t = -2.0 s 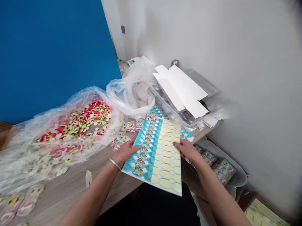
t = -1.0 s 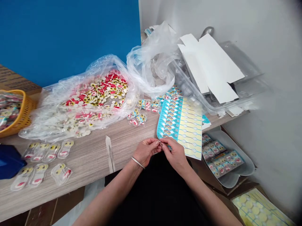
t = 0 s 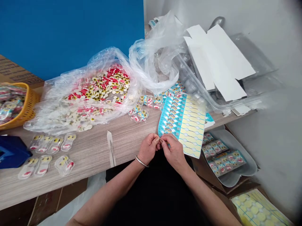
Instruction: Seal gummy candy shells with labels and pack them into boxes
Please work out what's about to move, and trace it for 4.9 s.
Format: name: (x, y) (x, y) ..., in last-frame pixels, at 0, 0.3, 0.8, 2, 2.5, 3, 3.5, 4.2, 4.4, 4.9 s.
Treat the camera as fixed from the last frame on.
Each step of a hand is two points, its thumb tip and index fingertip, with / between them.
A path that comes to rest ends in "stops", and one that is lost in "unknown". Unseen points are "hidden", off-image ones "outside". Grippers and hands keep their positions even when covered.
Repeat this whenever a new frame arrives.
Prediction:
clear gummy candy shell: (64, 165) (64, 165) (64, 165) (57, 169) (105, 148) (131, 142) (126, 141) (131, 141) (132, 141) (126, 150)
blue printed label strip: hidden (162, 139) (173, 134) (34, 170) (94, 142) (124, 134) (128, 143) (131, 142) (132, 142) (125, 151)
left hand: (161, 138)/(160, 142) (159, 137)/(158, 142) (163, 145)/(168, 146) (29, 176)/(32, 179) (89, 149)/(93, 148) (121, 137)/(121, 136) (122, 145)/(124, 147) (126, 142)/(124, 139) (126, 141)/(123, 141) (122, 152)/(117, 152)
right hand: (163, 140)/(160, 143) (165, 137)/(164, 140) (178, 130)/(178, 134) (65, 172)/(69, 162) (110, 147)/(110, 143) (134, 141)/(135, 137) (134, 142)/(132, 134) (136, 139)/(136, 136) (137, 138)/(136, 134) (132, 146)/(130, 143)

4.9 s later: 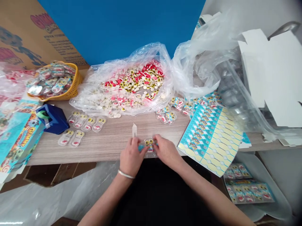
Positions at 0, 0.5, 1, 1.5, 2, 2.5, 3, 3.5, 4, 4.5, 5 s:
clear gummy candy shell: (149, 146) (136, 161) (144, 148) (166, 154) (163, 135) (170, 138) (164, 136) (184, 104) hidden hidden hidden
blue printed label strip: (148, 147) (134, 162) (144, 148) (163, 152) (161, 137) (168, 138) (164, 137) (184, 104) hidden hidden hidden
clear gummy candy shell: (99, 124) (99, 124) (99, 124) (99, 124) (99, 124) (99, 124) (99, 124) (99, 124) (100, 123) (145, 135) (165, 136)
left hand: (145, 147)/(140, 145) (137, 159)/(136, 161) (144, 147)/(143, 149) (167, 151)/(164, 154) (166, 136)/(159, 134) (162, 137)/(158, 136) (164, 137)/(163, 137) (121, 135)/(122, 134) (103, 127)/(98, 123) (148, 137)/(145, 130) (186, 148)/(182, 142)
right hand: (155, 144)/(154, 141) (142, 157)/(140, 153) (154, 146)/(157, 149) (167, 152)/(162, 149) (168, 136)/(165, 135) (173, 138)/(169, 136) (167, 135)/(165, 132) (189, 93)/(187, 96) (193, 120)/(193, 119) (203, 134)/(200, 133) (194, 157)/(191, 155)

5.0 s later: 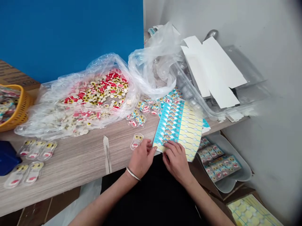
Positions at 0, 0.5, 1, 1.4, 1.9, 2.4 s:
blue and yellow label sheet: (179, 129) (185, 131) (185, 130) (182, 131) (185, 127) (183, 126)
blue printed label strip: hidden hidden (165, 145) (169, 141) (181, 138) (168, 142)
left hand: (156, 147)/(153, 143) (167, 146)/(162, 146) (169, 143)/(165, 144) (158, 146)/(159, 142) (165, 149)/(173, 147) (159, 139)/(167, 142)
right hand: (165, 153)/(162, 152) (166, 146)/(164, 145) (167, 143)/(164, 143) (171, 137)/(170, 141) (189, 138)/(187, 137) (169, 150)/(166, 149)

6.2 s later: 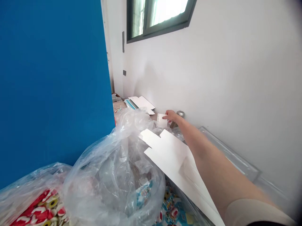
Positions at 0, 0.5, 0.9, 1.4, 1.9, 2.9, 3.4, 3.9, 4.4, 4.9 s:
small white notepad: (162, 121) outside hidden hidden hidden hidden hidden hidden hidden hidden

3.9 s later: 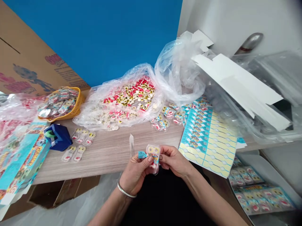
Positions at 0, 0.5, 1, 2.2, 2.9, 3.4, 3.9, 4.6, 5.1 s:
clear gummy candy shell: (152, 159) (157, 159) (153, 150) (160, 146) (157, 148) (170, 116) hidden hidden hidden
blue printed label strip: (150, 158) (153, 158) (149, 151) (159, 148) (158, 149) (170, 117) hidden hidden hidden
left hand: (154, 158)/(154, 160) (159, 158)/(158, 160) (156, 150)/(152, 150) (157, 145)/(158, 144) (159, 143)/(159, 144) (161, 136)/(158, 131) (183, 147)/(182, 139) (187, 149)/(188, 148) (188, 149)/(189, 148)
right hand: (157, 157)/(158, 159) (160, 158)/(159, 159) (160, 146)/(161, 149) (163, 147)/(163, 149) (161, 143)/(158, 142) (172, 111)/(168, 110) (197, 140)/(195, 136) (189, 146)/(187, 145) (195, 144)/(192, 145)

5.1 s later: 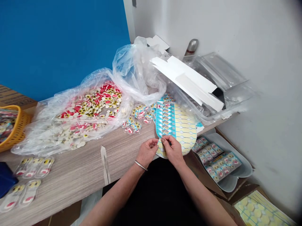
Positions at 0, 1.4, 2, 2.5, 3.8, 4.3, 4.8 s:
blue printed label strip: (162, 142) (187, 130) (41, 178) outside hidden (123, 154) (133, 158)
clear gummy candy shell: (29, 193) (29, 193) (29, 193) hidden (127, 154) (127, 156) (132, 153)
clear gummy candy shell: (12, 197) (12, 197) (12, 197) hidden (115, 159) (109, 154) (109, 154)
left hand: (159, 146)/(160, 144) (164, 143)/(168, 143) (40, 193)/(49, 189) outside (118, 162)/(112, 157) (117, 163)/(118, 163) (128, 157)/(124, 165)
right hand: (163, 139)/(162, 141) (193, 133)/(192, 131) (84, 189)/(73, 188) (3, 223)/outside (128, 165)/(125, 147) (132, 156)/(132, 137) (138, 156)/(139, 151)

